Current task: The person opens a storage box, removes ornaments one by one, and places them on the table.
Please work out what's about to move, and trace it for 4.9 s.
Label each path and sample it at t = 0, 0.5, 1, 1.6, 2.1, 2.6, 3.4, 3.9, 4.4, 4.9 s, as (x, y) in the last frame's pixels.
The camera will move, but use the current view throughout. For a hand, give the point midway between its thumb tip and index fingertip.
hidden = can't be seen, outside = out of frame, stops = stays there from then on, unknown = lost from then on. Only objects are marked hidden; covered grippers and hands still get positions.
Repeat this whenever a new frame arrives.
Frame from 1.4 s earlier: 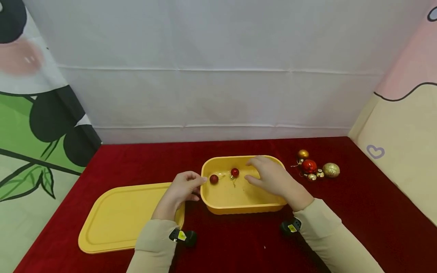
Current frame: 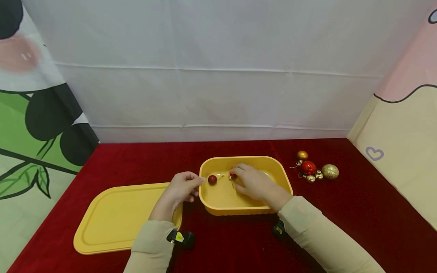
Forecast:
small shiny red ball ornament: (234, 175) (239, 176) (241, 178) (243, 174) (249, 173) (263, 171) (283, 163) (296, 156) (309, 152) (320, 149)
right hand: (226, 177) (232, 179) (233, 179) (232, 176) (238, 175) (253, 172) (274, 164) (286, 156) (298, 152) (308, 150)

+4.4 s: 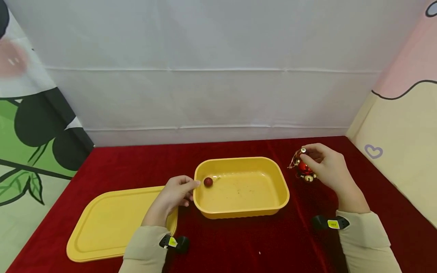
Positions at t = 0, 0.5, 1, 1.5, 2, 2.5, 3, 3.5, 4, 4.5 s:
small shiny red ball ornament: (305, 152) (316, 149) (324, 153) hidden hidden hidden hidden hidden hidden hidden
right hand: (294, 152) (305, 150) (311, 153) (316, 158) (316, 161) (314, 163) (312, 165) (310, 162) (305, 158) (295, 157)

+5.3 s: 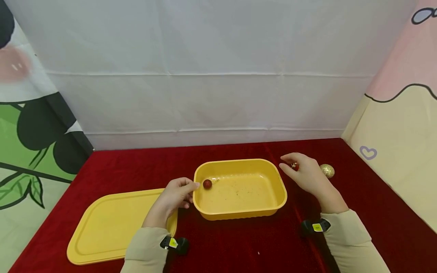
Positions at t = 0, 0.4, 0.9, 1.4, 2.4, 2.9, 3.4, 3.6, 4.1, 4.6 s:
right hand: (275, 162) (263, 164) (243, 167) (224, 173) (198, 179) (199, 181) (199, 185) stops

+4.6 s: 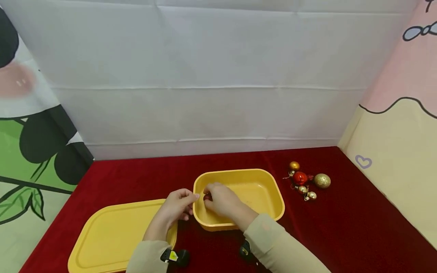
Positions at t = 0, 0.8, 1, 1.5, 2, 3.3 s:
small matte dark red ball ornament: (208, 198) (228, 192) (234, 190) (253, 185) (277, 180) hidden
right hand: (199, 197) (219, 194) (225, 192) (245, 186) (270, 181) unknown

